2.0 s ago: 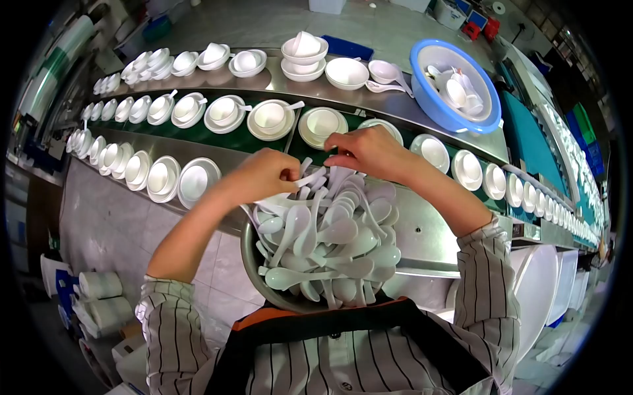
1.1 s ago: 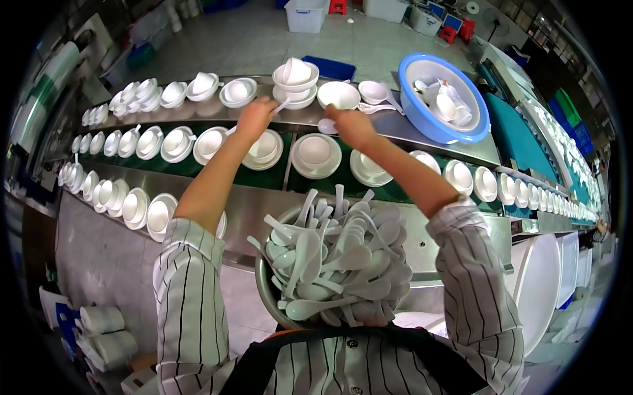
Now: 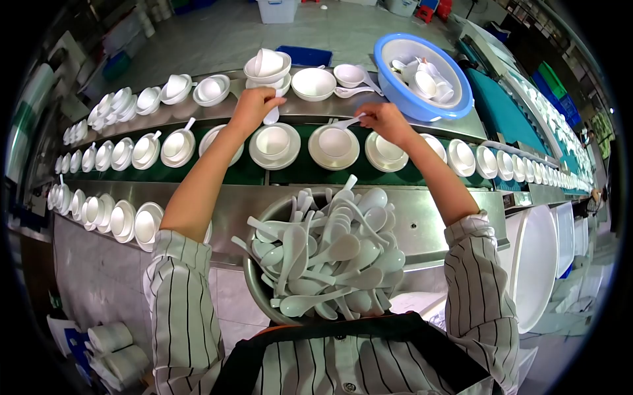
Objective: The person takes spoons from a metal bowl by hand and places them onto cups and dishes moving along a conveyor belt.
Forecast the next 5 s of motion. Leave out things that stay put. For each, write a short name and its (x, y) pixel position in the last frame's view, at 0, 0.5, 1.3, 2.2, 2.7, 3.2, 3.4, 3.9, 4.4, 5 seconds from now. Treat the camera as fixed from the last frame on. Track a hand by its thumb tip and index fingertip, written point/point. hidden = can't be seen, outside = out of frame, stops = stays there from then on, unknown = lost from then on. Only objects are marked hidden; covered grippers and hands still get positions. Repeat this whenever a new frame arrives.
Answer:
white ceramic spoon: (272, 112) (259, 130) (259, 130) hidden hidden hidden hidden hidden hidden hidden
white ceramic spoon: (345, 123) (319, 134) (319, 134) (319, 134) hidden hidden hidden hidden hidden hidden
white ceramic spoon: hidden (348, 180) (324, 140) (324, 140) (324, 140) hidden hidden hidden hidden hidden
white ceramic spoon: hidden hidden (318, 199) (242, 163) (198, 142) (198, 142) (198, 142) hidden hidden hidden
white ceramic spoon: hidden hidden hidden (367, 196) (396, 182) (339, 127) (337, 138) (337, 138) (337, 138) hidden
white ceramic spoon: hidden hidden hidden (302, 211) (324, 206) (291, 122) (288, 128) (267, 128) (267, 128) hidden
white ceramic spoon: hidden hidden hidden hidden hidden hidden hidden (389, 191) (335, 128) (284, 127)
white ceramic spoon: hidden hidden hidden hidden hidden hidden hidden hidden (353, 224) (346, 127)
left hand: (283, 101)/(275, 102) (341, 195)/(335, 186) (316, 196)/(322, 187) (299, 138)/(287, 136) (325, 228)/(318, 217) (292, 127)/(284, 120) (306, 134)/(294, 122) (362, 202)/(365, 191) (332, 133)/(327, 129) (283, 131)/(278, 128)
right hand: (363, 122)/(357, 116) (356, 172)/(355, 170) (359, 164)/(364, 161) (380, 200)/(381, 183) (392, 197)/(391, 184) (345, 125)/(344, 121) (350, 142)/(353, 140) (376, 206)/(376, 193) (363, 243)/(361, 228) (337, 128)/(339, 122)

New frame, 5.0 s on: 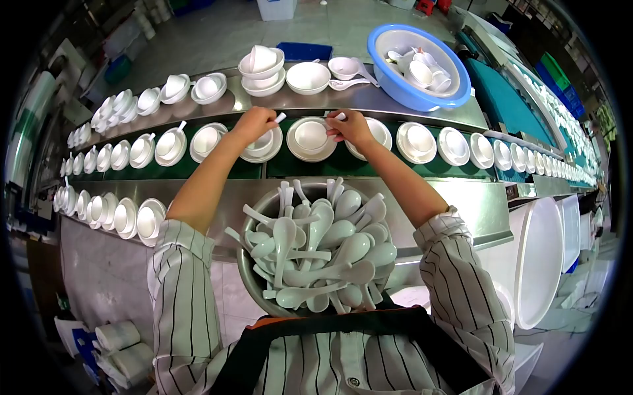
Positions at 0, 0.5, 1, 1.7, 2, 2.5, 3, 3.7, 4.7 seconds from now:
white ceramic spoon: (276, 121) (237, 129) (237, 129) hidden hidden hidden hidden hidden hidden
white ceramic spoon: (337, 118) (297, 138) hidden hidden hidden hidden hidden hidden hidden
white ceramic spoon: hidden (337, 192) (356, 102) (329, 126) (298, 130) (298, 130) (298, 130) hidden hidden
white ceramic spoon: hidden (290, 203) (287, 181) (246, 98) (237, 110) (225, 127) (184, 137) hidden hidden
white ceramic spoon: hidden hidden hidden (299, 196) (299, 196) (301, 197) (332, 97) (289, 130) hidden
white ceramic spoon: hidden hidden (265, 212) (265, 212) (265, 212) (265, 212) (275, 196) hidden (173, 138)
white ceramic spoon: hidden hidden hidden hidden hidden hidden hidden (315, 191) (269, 130)
white ceramic spoon: hidden hidden hidden hidden hidden hidden hidden (276, 204) (279, 188)
left hand: (277, 125)/(272, 123) (296, 207)/(293, 192) (286, 160)/(285, 154) (247, 91)/(250, 90) (249, 114)/(244, 114) (230, 124)/(233, 119) (254, 189)/(252, 185) (243, 123)/(256, 108) (280, 183)/(281, 169)
right hand: (329, 120)/(332, 115) (339, 189)/(344, 177) (387, 96)/(388, 91) (341, 147)/(336, 132) (317, 188)/(311, 170) (316, 198)/(309, 187) (351, 90)/(353, 87) (316, 191)/(310, 177) (310, 158)/(311, 136)

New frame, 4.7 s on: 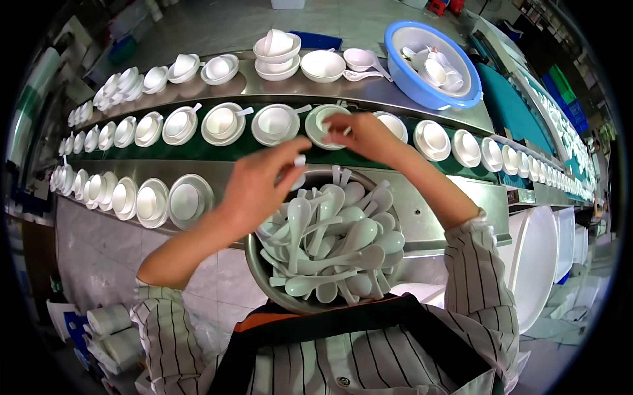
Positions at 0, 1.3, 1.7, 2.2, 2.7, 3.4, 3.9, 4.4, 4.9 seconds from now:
metal bowl of spoons: (322, 240) (322, 240) (322, 240) (320, 239) (358, 239) (376, 231) stops
white ceramic spoon: (299, 173) (274, 112) hidden hidden hidden hidden hidden hidden hidden
white ceramic spoon: hidden (368, 171) (364, 97) (378, 116) (378, 116) (378, 116) hidden hidden hidden
white ceramic spoon: hidden (387, 168) (418, 116) (430, 128) (430, 128) (430, 128) hidden hidden hidden
white ceramic spoon: hidden hidden (365, 194) (367, 192) (407, 105) (395, 124) (395, 124) hidden hidden
white ceramic spoon: hidden hidden hidden hidden hidden (430, 191) (370, 97) (351, 118) hidden
white ceramic spoon: hidden hidden hidden hidden hidden (438, 180) (397, 111) (401, 131) (401, 131)
white ceramic spoon: hidden hidden hidden hidden hidden hidden hidden (380, 197) (398, 98)
left hand: (301, 167)/(303, 153) (329, 158)/(320, 157) (353, 99)/(345, 95) (320, 172)/(319, 163) (362, 181)/(358, 170) (414, 205)/(407, 197) (368, 103)/(359, 96) (362, 200)/(368, 193) (368, 92)/(366, 92)
right hand: (327, 145)/(329, 124) (377, 147)/(377, 140) (420, 113)/(420, 111) (389, 177)/(386, 176) (422, 96)/(422, 90) (442, 173)/(439, 166) (401, 112)/(394, 109) (393, 224)/(389, 222) (455, 112)/(456, 112)

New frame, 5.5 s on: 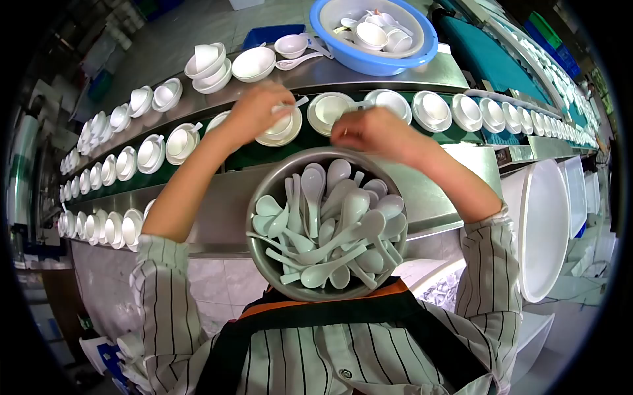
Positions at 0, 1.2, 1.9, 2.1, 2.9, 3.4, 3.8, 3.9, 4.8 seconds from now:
white ceramic spoon: (292, 108) (209, 125) hidden hidden hidden hidden hidden hidden hidden
white ceramic spoon: hidden (306, 137) (273, 111) (290, 107) (325, 111) (241, 133) (241, 133) (241, 133) hidden
white ceramic spoon: hidden (318, 94) (329, 100) (305, 97) (305, 97) (305, 97) (305, 97) (305, 97) hidden
white ceramic spoon: hidden hidden hidden (319, 187) (379, 88) (347, 105) (301, 121) (301, 121) hidden
white ceramic spoon: hidden hidden hidden hidden hidden hidden (340, 193) (341, 194) (306, 79)
left hand: (287, 114)/(291, 105) (303, 160)/(305, 154) (273, 100)/(283, 103) (290, 100)/(299, 100) (320, 104)/(323, 84) (331, 201)/(349, 190) (327, 222)/(331, 213) (329, 201)/(333, 186) (313, 81)/(300, 84)
right hand: (342, 147)/(338, 135) (317, 86)/(323, 81) (339, 95)/(337, 84) (330, 180)/(319, 178) (378, 78)/(373, 83) (345, 88)/(346, 81) (374, 231)/(366, 218) (374, 228)/(370, 220) (368, 99)/(363, 95)

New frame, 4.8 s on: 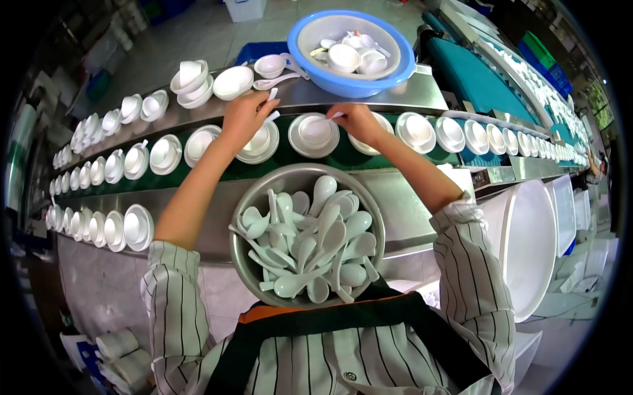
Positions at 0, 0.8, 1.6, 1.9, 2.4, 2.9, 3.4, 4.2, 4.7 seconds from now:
white ceramic spoon: (270, 100) (297, 122) (276, 131) (276, 131) hidden hidden hidden hidden hidden
white ceramic spoon: (324, 121) hidden (217, 137) hidden hidden hidden hidden hidden hidden
white ceramic spoon: hidden (280, 224) (320, 114) (296, 103) (268, 132) (268, 132) hidden hidden hidden
white ceramic spoon: hidden hidden hidden (277, 197) (236, 103) (254, 99) (255, 125) (209, 132) hidden
white ceramic spoon: hidden hidden hidden hidden hidden (277, 92) (316, 130) (316, 130) hidden
white ceramic spoon: hidden hidden hidden hidden hidden hidden hidden (297, 96) (280, 117)
white ceramic spoon: hidden hidden hidden hidden hidden hidden hidden (367, 111) (342, 119)
left hand: (277, 101)/(266, 105) (295, 109)/(295, 109) (292, 192)/(288, 179) (265, 186)/(270, 183) (223, 112)/(221, 110) (239, 108)/(236, 107) (254, 120)/(249, 112) (283, 99)/(283, 95) (300, 141)/(297, 144)
right hand: (334, 120)/(329, 116) (311, 241)/(284, 231) (324, 129)/(323, 124) (306, 105)/(304, 102) (281, 127)/(278, 117) (300, 85)/(295, 82) (320, 114)/(314, 107) (380, 107)/(381, 106) (326, 197)/(320, 190)

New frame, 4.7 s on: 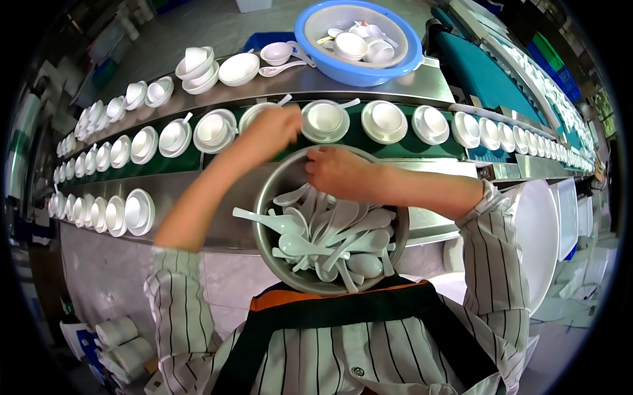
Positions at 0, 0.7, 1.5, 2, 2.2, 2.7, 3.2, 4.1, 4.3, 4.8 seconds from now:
white ceramic spoon: hidden (325, 139) (301, 87) (264, 111) (244, 121) (244, 121) (244, 121) hidden hidden hidden
white ceramic spoon: hidden (442, 87) (318, 120) (318, 120) (318, 120) (318, 120) (318, 120) hidden hidden hidden
white ceramic spoon: hidden hidden (411, 107) (371, 114) (371, 114) (371, 114) hidden hidden hidden hidden
white ceramic spoon: hidden hidden hidden (328, 179) (325, 185) (364, 95) (337, 107) (287, 130) hidden hidden
white ceramic spoon: hidden hidden hidden hidden hidden (324, 211) (310, 102) (354, 119) stops
white ceramic spoon: hidden hidden hidden hidden hidden hidden hidden (386, 105) (366, 92) (352, 115)
left hand: (299, 128)/(297, 131) (335, 135)/(324, 127) (303, 93)/(294, 91) (267, 117)/(255, 109) (302, 178)/(296, 152) (314, 213)/(309, 208) (304, 98)/(310, 102) (299, 106)/(309, 97) (277, 134)/(286, 123) (298, 162)/(292, 154)
right hand: (325, 185)/(319, 178) (428, 87)/(430, 82) (410, 109)/(408, 102) (342, 172)/(343, 165) (333, 178)/(332, 170) (370, 92)/(362, 88) (338, 102)/(334, 97) (387, 106)/(389, 105) (380, 93)/(380, 91) (354, 179)/(346, 173)

